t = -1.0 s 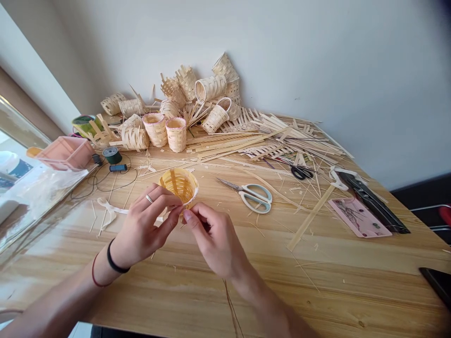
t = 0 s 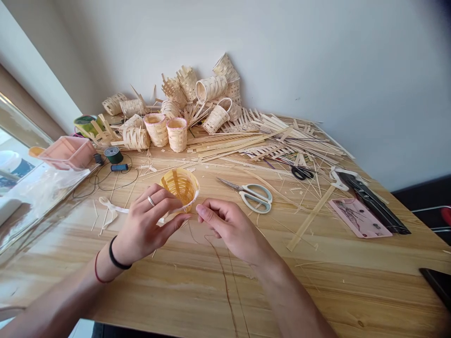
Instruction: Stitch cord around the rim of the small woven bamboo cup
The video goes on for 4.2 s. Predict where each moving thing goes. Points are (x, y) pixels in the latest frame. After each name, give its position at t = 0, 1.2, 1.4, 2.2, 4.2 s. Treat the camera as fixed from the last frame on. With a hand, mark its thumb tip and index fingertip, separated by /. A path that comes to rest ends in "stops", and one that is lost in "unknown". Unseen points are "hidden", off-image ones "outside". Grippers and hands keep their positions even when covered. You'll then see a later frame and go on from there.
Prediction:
small yellow woven bamboo cup: (180, 191) (180, 191) (184, 192) (188, 197) (142, 166)
thin brown cord: (224, 277) (226, 277) (226, 276) (227, 286) hidden
white ribbon strip: (111, 209) (112, 209) (113, 209) (114, 208) (141, 215)
left hand: (187, 214)/(184, 211) (181, 210)/(185, 213) (183, 214)/(187, 216) (188, 224)/(191, 226) (153, 180)/(153, 184)
right hand: (195, 204)/(201, 225) (220, 187)/(221, 204) (224, 188)/(220, 193) (194, 207)/(193, 215) unknown

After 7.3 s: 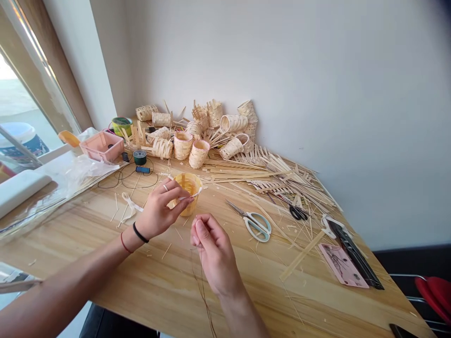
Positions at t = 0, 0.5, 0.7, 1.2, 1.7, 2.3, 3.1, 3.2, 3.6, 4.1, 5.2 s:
small yellow woven bamboo cup: (187, 192) (188, 190) (192, 192) (205, 204) (216, 215) (223, 228) (220, 230) (220, 229) (217, 228) (216, 227) (217, 220)
thin brown cord: (203, 291) (209, 312) (208, 309) (253, 273) (265, 262) (245, 274) (238, 282) (238, 282) (236, 284) (235, 284) (245, 287)
white ribbon strip: (130, 206) (131, 205) (132, 205) (141, 206) (160, 203) (159, 205) (165, 205) stops
left hand: (190, 198)/(189, 201) (193, 201)/(191, 201) (195, 204)/(194, 205) (199, 216)/(204, 219) (208, 233)/(213, 237) (208, 248)/(219, 251) (208, 253)/(220, 256) (209, 254)/(219, 256) (211, 252)/(215, 254) (213, 252)/(216, 255) (208, 241)/(215, 245)
right hand: (197, 218)/(193, 230) (202, 272)/(199, 288) (217, 268)/(212, 284) (271, 204)/(265, 210) (279, 219)/(273, 225) (238, 232)/(237, 239) (230, 244)/(225, 254) (230, 243)/(225, 254) (229, 242)/(222, 252) (227, 241)/(221, 253) (227, 232)/(222, 228)

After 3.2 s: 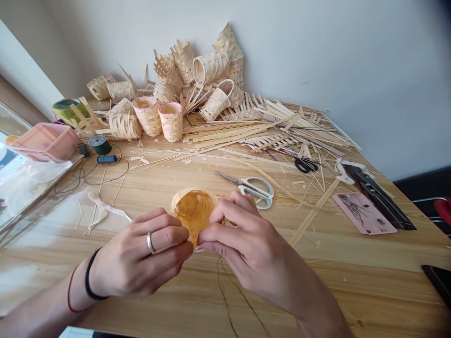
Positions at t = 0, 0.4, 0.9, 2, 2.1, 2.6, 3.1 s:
small yellow woven bamboo cup: (195, 216) (191, 215) (190, 214) (190, 205) (189, 204) (183, 193) (180, 192)
thin brown cord: (221, 284) (220, 287) (221, 283) (229, 294) (228, 295) (228, 315) (224, 320)
white ribbon strip: (102, 206) (101, 207) (102, 207) (102, 210) (101, 211) (98, 213) (91, 216)
left hand: (182, 253)/(195, 253) (184, 250)/(191, 251) (185, 250)/(193, 252) (182, 235)/(189, 239) (182, 233)/(189, 238) (178, 217)/(182, 217) (175, 214)/(179, 214)
right hand: (208, 232)/(201, 249) (208, 230)/(200, 246) (207, 229)/(200, 246) (202, 220)/(195, 215) (203, 217)/(194, 212) (202, 220)/(185, 202) (190, 221)/(178, 222)

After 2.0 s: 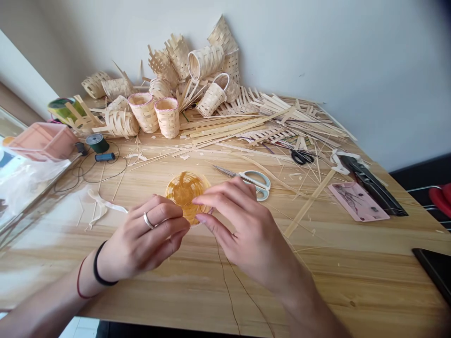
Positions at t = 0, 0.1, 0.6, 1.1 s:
small yellow woven bamboo cup: (188, 197) (187, 196) (180, 185) (178, 185)
thin brown cord: (225, 277) (224, 278) (224, 295) (221, 299)
white ribbon strip: (101, 204) (101, 204) (98, 207) (92, 209)
left hand: (180, 226)/(187, 229) (180, 224)/(187, 228) (176, 209)/(180, 209) (174, 206)/(177, 206)
right hand: (199, 210)/(193, 206) (201, 207)/(191, 203) (199, 210)/(182, 194) (188, 212)/(176, 212)

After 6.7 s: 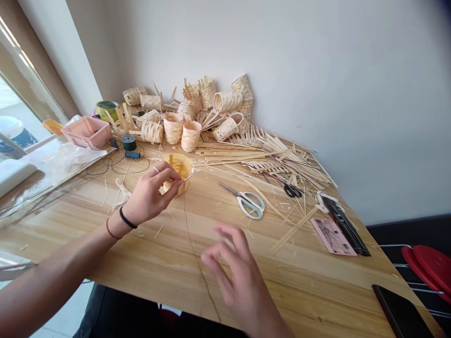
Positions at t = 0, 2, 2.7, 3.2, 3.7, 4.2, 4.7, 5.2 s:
small yellow woven bamboo cup: (177, 173) (189, 179) (223, 193) (216, 191) (212, 193) (209, 194) (212, 194) (206, 187)
thin brown cord: (195, 254) hidden (253, 247) (249, 241) (244, 245) (246, 251) (252, 253) (255, 270)
white ribbon strip: (123, 191) (122, 191) (166, 184) (164, 180) (164, 181) (165, 182) (165, 182) (159, 182)
left hand: (179, 180)/(179, 183) (188, 190)/(194, 190) (197, 196)/(214, 200) (188, 201)/(208, 205) (202, 211)/(213, 213) (205, 211)/(208, 217) (205, 212)/(209, 215) (202, 205)/(207, 207)

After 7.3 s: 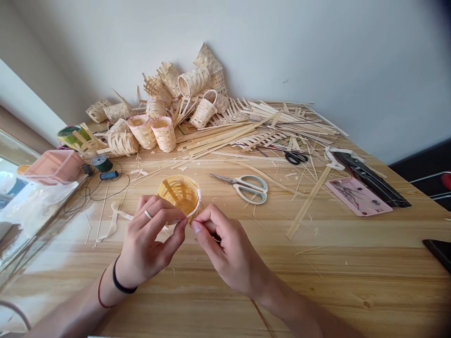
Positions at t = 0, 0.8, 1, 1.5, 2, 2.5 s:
thin brown cord: (261, 316) (260, 315) (260, 315) (250, 306) (232, 282) (220, 282)
left hand: (183, 217)/(186, 221) (184, 217)/(187, 220) (183, 218)/(187, 220) (190, 227)/(190, 220) (183, 218)/(184, 219) (184, 221)/(189, 224)
right hand: (193, 225)/(199, 235) (192, 223)/(193, 233) (191, 224)/(192, 232) (191, 221)/(191, 234) (202, 213)/(205, 229) (213, 202)/(213, 213)

